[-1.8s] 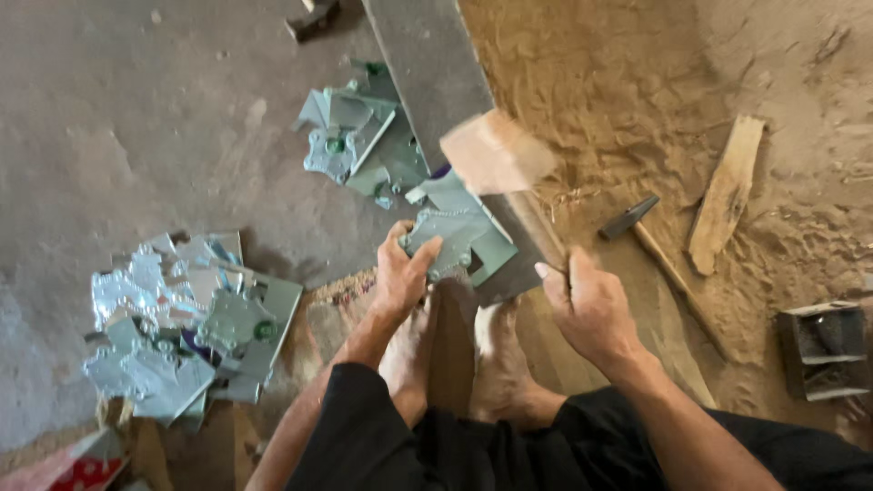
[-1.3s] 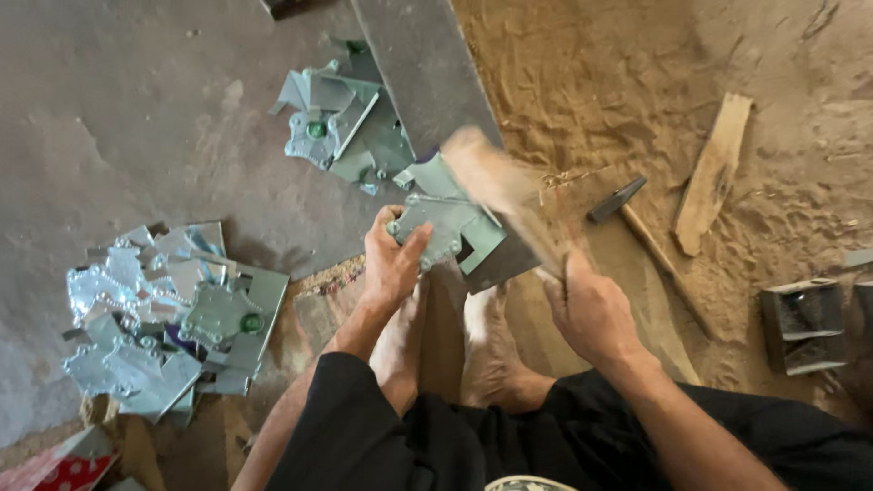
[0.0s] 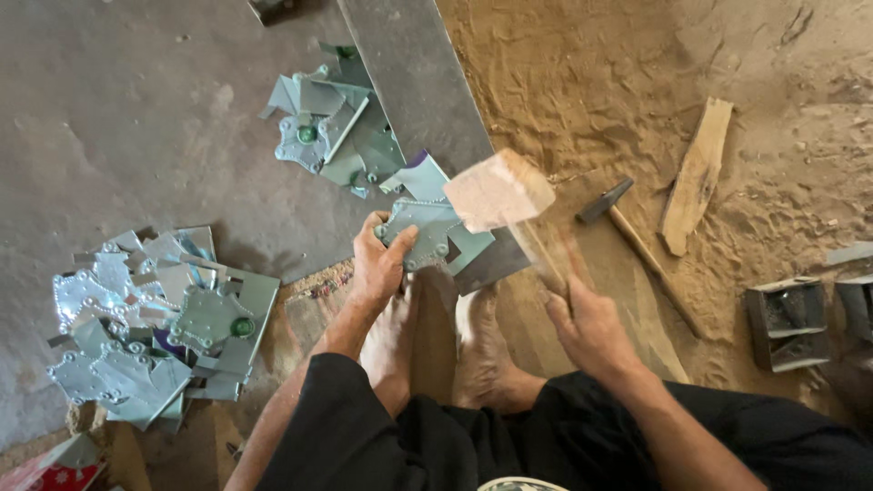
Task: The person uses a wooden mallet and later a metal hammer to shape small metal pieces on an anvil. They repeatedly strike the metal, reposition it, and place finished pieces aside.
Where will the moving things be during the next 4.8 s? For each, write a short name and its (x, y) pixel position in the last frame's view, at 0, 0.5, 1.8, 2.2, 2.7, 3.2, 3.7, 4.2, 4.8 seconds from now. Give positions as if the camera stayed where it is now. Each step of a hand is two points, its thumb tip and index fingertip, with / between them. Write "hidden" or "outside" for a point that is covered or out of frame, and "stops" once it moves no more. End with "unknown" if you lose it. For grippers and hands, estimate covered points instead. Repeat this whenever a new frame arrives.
wooden mallet: (510, 209) (510, 150) (508, 215) (552, 222) (555, 229) (497, 196) (544, 216) (571, 240) (579, 240)
metal latch plate with purple corner: (434, 222) (436, 221) (255, 296) stops
pale green metal latch plate: (364, 150) (364, 150) (335, 136) (418, 210) (454, 227) (449, 241) (457, 238) (473, 240) (476, 239)
left hand: (413, 229)/(403, 220) (401, 229)/(392, 222) (302, 151)/(288, 146) (413, 174)/(409, 141) (440, 228)/(430, 213) (436, 238)/(419, 223) (441, 239)/(427, 223) (466, 241)/(455, 227) (467, 244)/(458, 227)
right hand: (548, 299)/(553, 289) (522, 246)/(533, 240) (524, 298)/(541, 296) (558, 310)/(571, 318) (570, 314)/(584, 317) (534, 294)/(553, 293) (554, 309)/(571, 303) (594, 327)/(611, 327) (602, 325)/(609, 314)

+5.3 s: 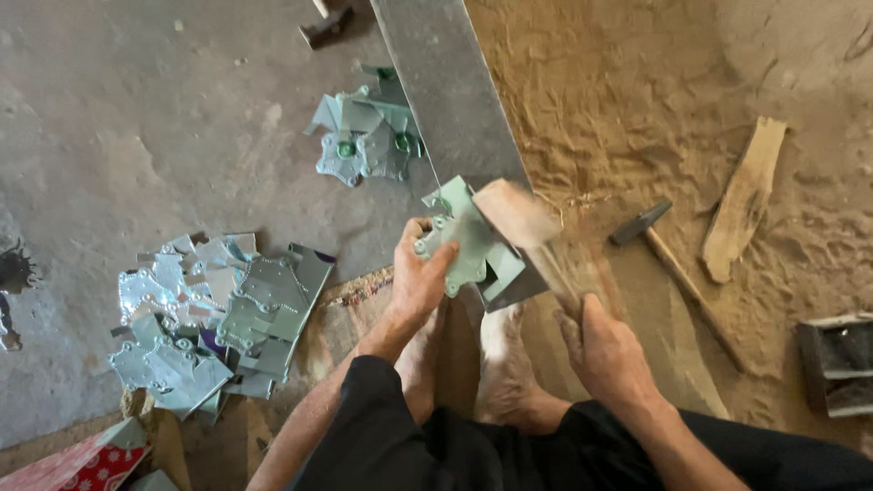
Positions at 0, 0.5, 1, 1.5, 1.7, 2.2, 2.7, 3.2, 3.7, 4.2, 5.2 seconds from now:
wooden mallet: (527, 229) (549, 198) (522, 210) (559, 272) (573, 282) (542, 251) (546, 218) (518, 227) (520, 227) (536, 212) (503, 224)
pale green metal latch plate: (467, 243) (471, 244) (471, 243) (472, 245) (467, 248) (464, 248) (469, 242) (269, 279) stops
metal latch plate with green knob: (386, 149) (386, 149) (386, 149) (386, 149) (386, 149) (386, 149) (386, 149) (386, 149) (353, 143) (442, 236) (455, 238)
left hand: (453, 243)/(444, 229) (452, 245)/(443, 230) (451, 244)/(443, 230) (460, 253)/(451, 239) (457, 255)/(448, 241) (445, 260)/(437, 248) (443, 256)/(434, 247) (204, 211)/(176, 205) (305, 155)/(301, 164) (409, 241)/(396, 245) (435, 242)/(419, 232)
right hand: (567, 321)/(583, 311) (557, 294)/(577, 278) (552, 302)/(577, 305) (585, 352)/(609, 356) (591, 362)/(606, 358) (576, 343)/(591, 338) (550, 303)/(569, 294) (541, 312)/(559, 314) (536, 312)/(554, 313) (563, 316)/(573, 318) (541, 315)/(564, 317)

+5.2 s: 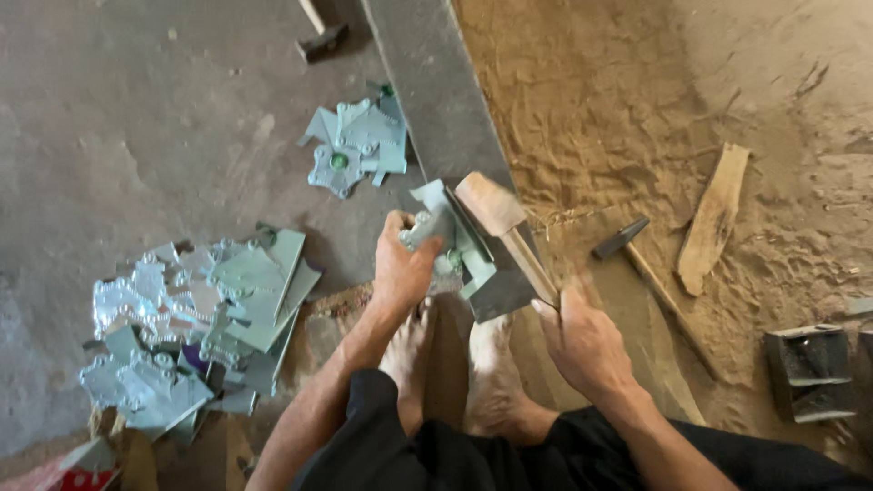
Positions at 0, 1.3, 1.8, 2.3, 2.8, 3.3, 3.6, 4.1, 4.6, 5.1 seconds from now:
wooden mallet: (502, 221) (524, 246) (505, 213) (507, 203) (551, 239) (534, 272) (505, 218) (522, 199) (552, 261) (550, 264)
metal latch plate with green knob: (447, 243) (454, 249) (448, 247) (451, 250) (459, 249) (458, 252) (457, 251) (451, 247) (451, 251) (315, 273)
left hand: (434, 239)/(418, 229) (437, 248)/(421, 242) (432, 247)/(414, 237) (434, 243)/(416, 231) (441, 251)/(426, 239) (444, 249)/(427, 237) (443, 250)/(425, 238) (430, 252)/(423, 242) (438, 257)/(427, 247) (263, 269)/(212, 229)
right hand: (540, 310)/(562, 312) (552, 328)/(571, 324) (536, 303)/(560, 298) (524, 289)/(549, 284) (565, 333)/(582, 333) (564, 357)/(587, 358) (540, 301)/(563, 295) (539, 299)/(554, 295) (566, 344)/(582, 338) (560, 345)/(578, 344)

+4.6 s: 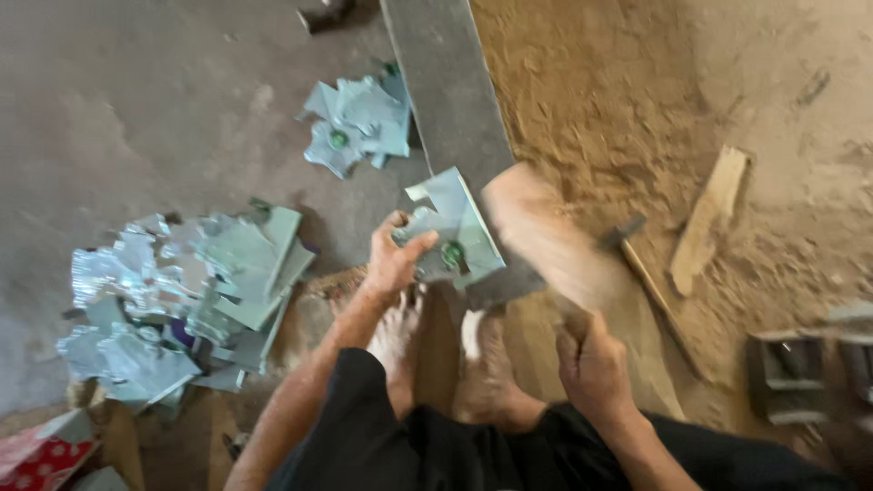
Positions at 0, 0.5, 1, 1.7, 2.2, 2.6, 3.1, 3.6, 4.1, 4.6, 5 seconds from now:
wooden mallet: (552, 248) (547, 252) (543, 253) (551, 255) (587, 268) (573, 305) (564, 266) (514, 237) (521, 205) (497, 211) (528, 203)
metal latch plate with green knob: (450, 235) (305, 250) (160, 266) stops
metal latch plate with green knob: (338, 132) (338, 132) (338, 132) (262, 153) (455, 251) stops
left hand: (438, 239)/(427, 228) (257, 242)/(206, 198) (279, 193)/(245, 174) (271, 168)/(249, 171) (438, 246)/(429, 244) (449, 256)/(438, 261) (444, 260)/(435, 259) (441, 257)/(428, 259) (438, 255)/(426, 256) (430, 256)/(423, 256) (437, 258)/(431, 254)
right hand: (562, 331)/(578, 326) (553, 333)/(571, 333) (551, 334)/(571, 321) (557, 336)/(574, 339) (598, 365)/(606, 373) (578, 389)/(594, 385) (571, 364)/(584, 369) (548, 330)/(564, 330) (532, 305)/(550, 311) (527, 309)/(549, 316) (546, 307)/(567, 313)

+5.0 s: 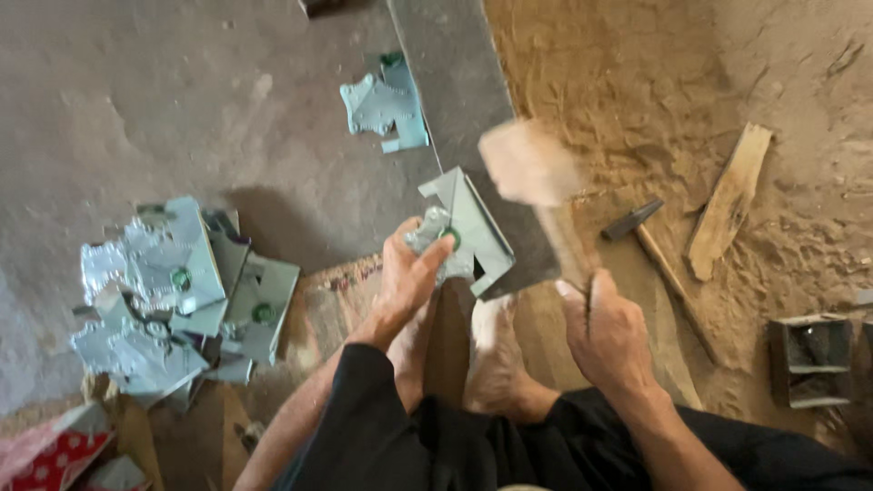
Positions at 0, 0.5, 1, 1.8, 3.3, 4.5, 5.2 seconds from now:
wooden mallet: (539, 183) (553, 224) (565, 249) (545, 275) (546, 228) (556, 204) (515, 195)
metal latch plate with green knob: (460, 235) (462, 237) (463, 241) (457, 243) (264, 256) stops
metal latch plate with green corner knob: (386, 105) (386, 105) (386, 105) (386, 105) (386, 105) (453, 230) (458, 230)
left hand: (448, 242)/(441, 238) (451, 245)/(443, 249) (455, 248)/(447, 249) (450, 254)/(445, 249) (245, 130)/(231, 126) (437, 238)/(430, 230) (440, 241)/(429, 233)
right hand: (560, 289)/(581, 294) (569, 317)/(591, 315) (582, 343)/(601, 347) (580, 359)/(597, 358) (556, 306)/(575, 309) (583, 311)/(592, 319) (543, 297)/(561, 297)

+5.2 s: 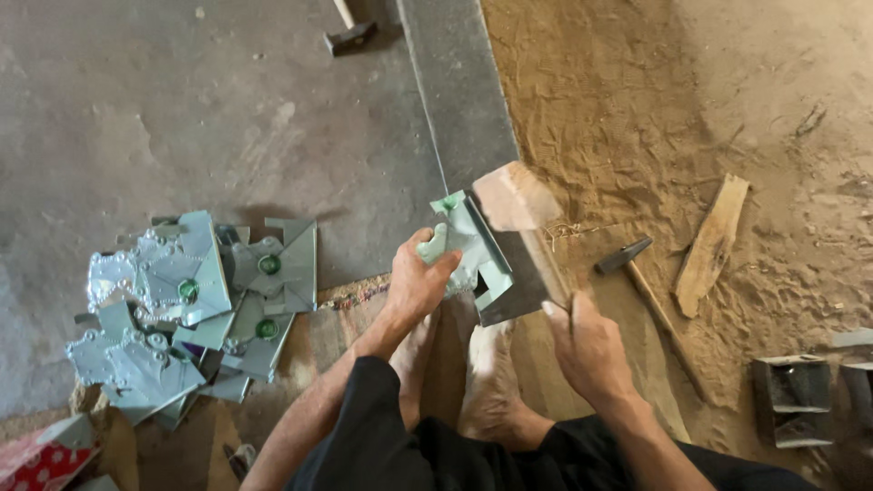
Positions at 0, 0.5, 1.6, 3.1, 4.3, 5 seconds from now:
wooden mallet: (525, 215) (587, 252) (544, 283) (508, 229) (562, 297) (501, 227)
metal latch plate with green corner knob: (467, 250) (469, 259) (464, 267) stops
left hand: (455, 255)/(444, 248) (460, 261)/(449, 249) (457, 275)/(448, 262) (457, 273)/(450, 258) (457, 278)/(450, 266) (449, 273)/(439, 257)
right hand: (549, 309)/(565, 311) (579, 344)/(593, 338) (576, 372)/(596, 367) (542, 314)/(565, 315) (582, 375)/(596, 376) (551, 311)/(562, 312)

